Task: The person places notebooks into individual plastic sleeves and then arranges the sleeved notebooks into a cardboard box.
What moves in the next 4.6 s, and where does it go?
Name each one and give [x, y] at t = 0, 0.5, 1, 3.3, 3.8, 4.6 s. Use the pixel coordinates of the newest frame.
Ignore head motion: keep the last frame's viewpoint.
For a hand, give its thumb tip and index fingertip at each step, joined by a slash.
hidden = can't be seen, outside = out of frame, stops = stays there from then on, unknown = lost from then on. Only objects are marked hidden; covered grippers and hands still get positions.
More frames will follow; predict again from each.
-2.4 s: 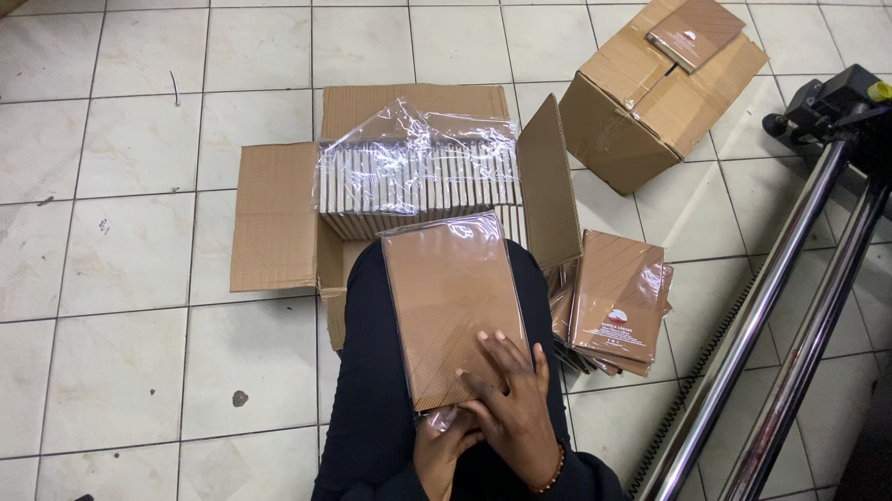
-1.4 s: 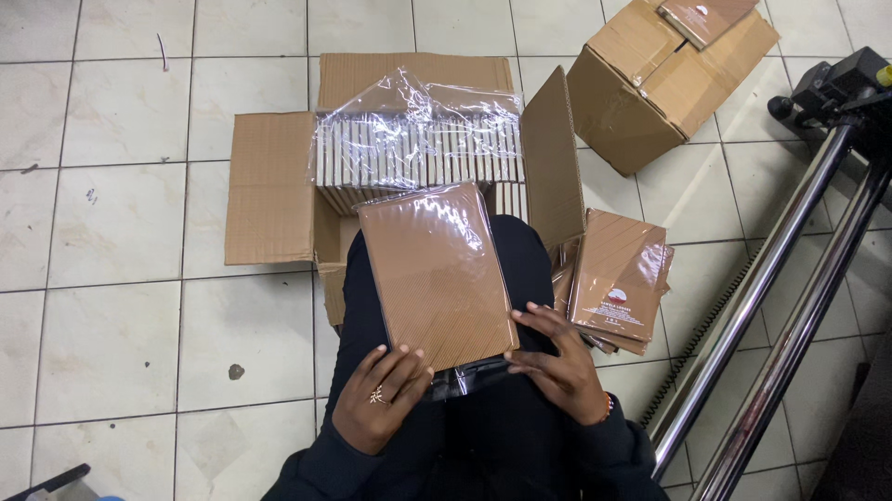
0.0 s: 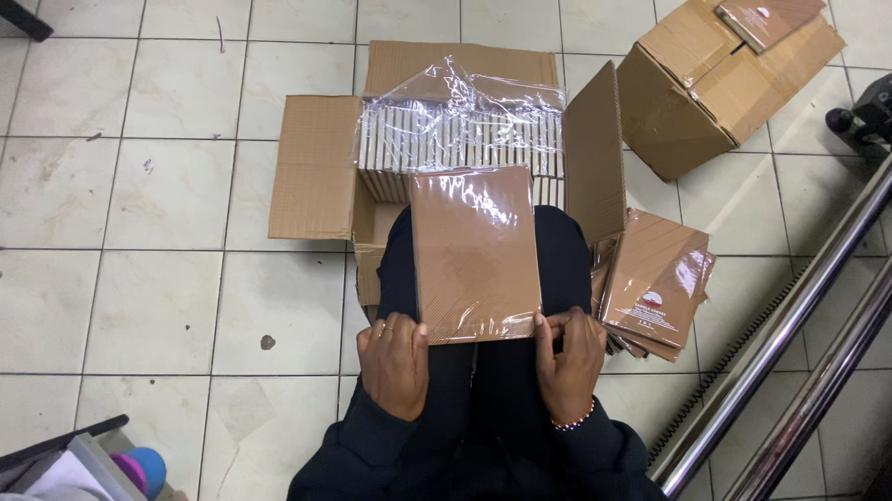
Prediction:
brown notebook in clear sleeve: [475, 255] [477, 270] [479, 264] [536, 366] [522, 378] [361, 328]
left hand: [419, 326]/[415, 339] [488, 379]/[506, 362] [458, 378]/[468, 362] [137, 318]/[214, 220] [381, 193]/[410, 209] [349, 345]/[342, 313]
right hand: [540, 316]/[549, 331] [552, 309]/[558, 323] [515, 316]/[520, 307] [647, 368]/[632, 345] [596, 355]/[586, 337] [556, 224]/[540, 210]

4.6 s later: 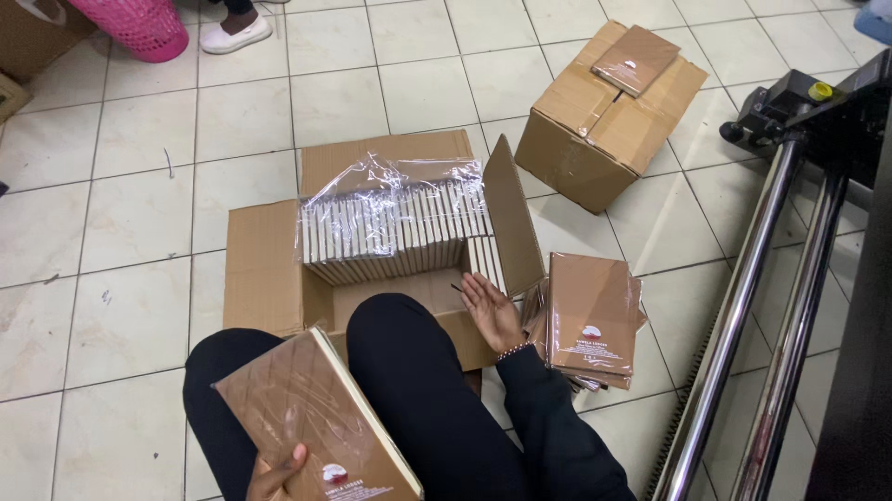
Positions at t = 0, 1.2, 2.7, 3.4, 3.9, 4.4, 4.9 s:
brown notebook in clear sleeve: [318, 424] [409, 387] [603, 318] stops
clear plastic sleeve: [348, 207] [348, 207] [348, 207] [347, 202] [219, 160] [253, 219] [270, 236]
left hand: [302, 447]/[296, 413] [390, 432]/[380, 404] [366, 248]/[377, 216] [345, 199]/[350, 186] [165, 195]/[188, 171] [203, 254]/[218, 234] [222, 243]/[238, 223]
right hand: [489, 283]/[474, 272] [440, 403]/[438, 363] [612, 344]/[647, 328] [592, 325]/[614, 305] [328, 283]/[346, 201] [354, 222]/[371, 192] [346, 267]/[341, 244]

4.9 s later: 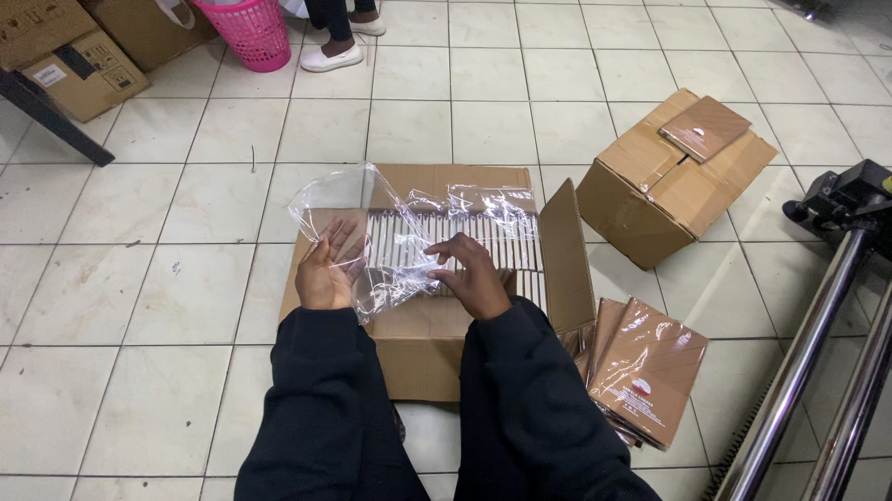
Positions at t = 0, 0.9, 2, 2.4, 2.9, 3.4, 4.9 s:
clear plastic sleeve: [362, 237] [420, 274] [428, 284] [425, 265] [404, 261] [211, 241] [323, 289]
left hand: [322, 235]/[337, 221] [442, 296]/[444, 266] [404, 262]/[401, 271] [391, 264]/[390, 259] [421, 309]/[364, 273] [192, 356]/[200, 319] [341, 313]/[340, 290]
right hand: [428, 275]/[429, 254] [436, 294]/[432, 290] [443, 295]/[455, 296] [456, 294]/[465, 299] [448, 299]/[451, 299] [502, 301]/[503, 285] [508, 328]/[525, 302]

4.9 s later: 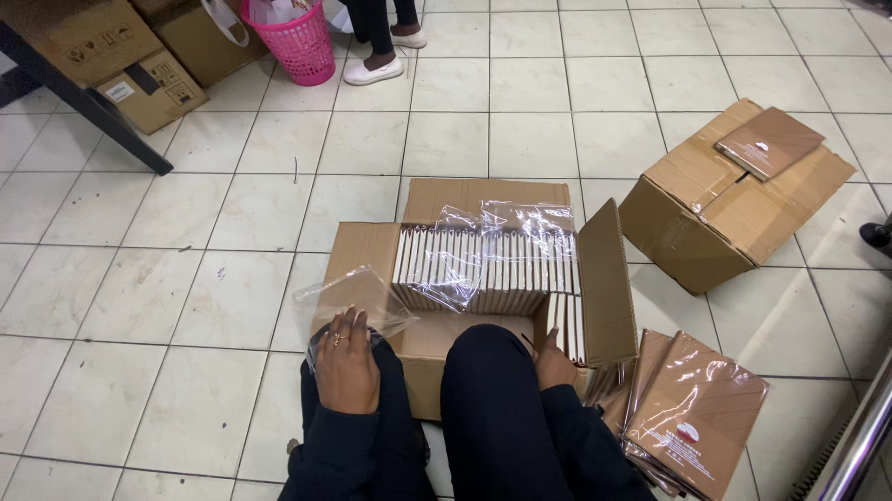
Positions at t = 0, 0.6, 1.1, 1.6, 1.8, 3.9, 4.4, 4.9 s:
clear plastic sleeve: [348, 309] [352, 309] [358, 300] [369, 298] [371, 320] [392, 335] [407, 335] [410, 339]
brown notebook with white logo: [552, 320] [554, 317] [543, 318] [537, 479] [471, 500] hidden [525, 479] [549, 450]
left hand: [364, 336]/[365, 313] [351, 328]/[353, 321] [351, 328]/[350, 326] [345, 354]/[349, 334] [365, 365]/[371, 343] [433, 389]/[428, 361] [441, 397]/[440, 370] [455, 406]/[451, 379]
right hand: [537, 352]/[556, 326] [546, 347]/[544, 333] [551, 348]/[553, 336] outside/[529, 482] outside unknown

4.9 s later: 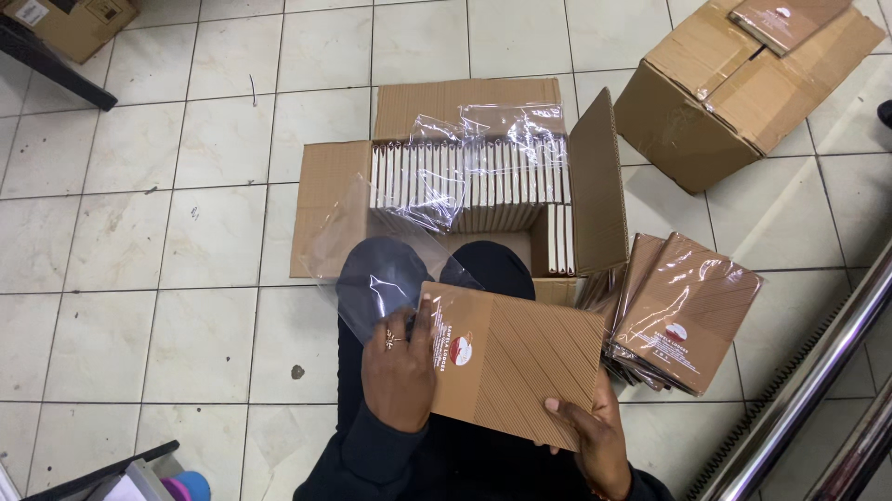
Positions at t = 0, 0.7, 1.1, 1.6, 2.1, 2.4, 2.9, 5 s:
clear plastic sleeve: [376, 260] [380, 263] [387, 267] [381, 246] [375, 245] [371, 239] [361, 257] [357, 282]
brown notebook with white logo: [513, 365] [514, 345] [516, 338] [504, 333] [498, 331] [491, 333] [474, 347] [481, 341]
left hand: [430, 325]/[424, 298] [412, 352]/[418, 338] [428, 338]/[417, 330] [441, 324]/[430, 316] [435, 323]/[428, 314] [429, 319]/[422, 314] [433, 302]/[436, 282] [439, 301]/[435, 292]
right hand: [551, 401]/[564, 353] [550, 387]/[564, 345] [550, 386]/[574, 341] [531, 382]/[554, 345] [523, 382]/[544, 350] [513, 385]/[536, 349] [498, 400]/[525, 355] [505, 387]/[536, 346]

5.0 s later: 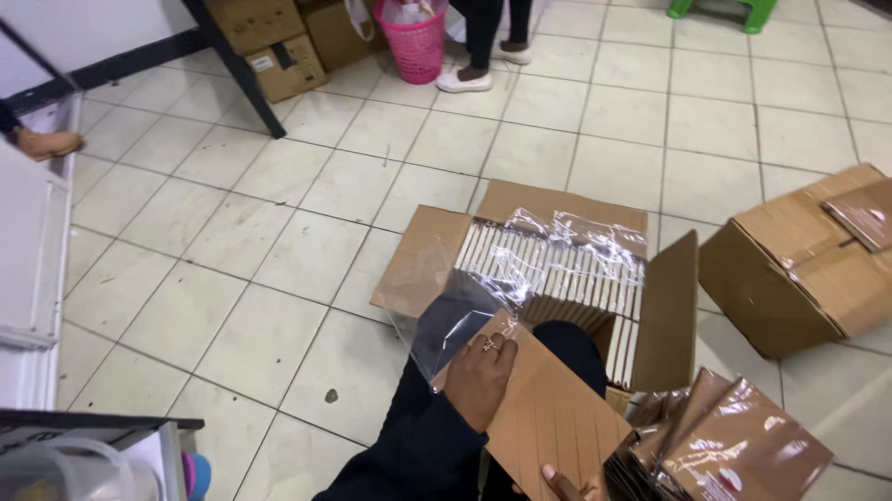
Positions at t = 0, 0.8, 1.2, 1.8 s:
clear plastic sleeve: [446, 317] [476, 284] [487, 289] [492, 300]
left hand: [510, 357]/[508, 348] [511, 371]/[514, 343] [473, 366]/[473, 358] [460, 368]/[465, 356]

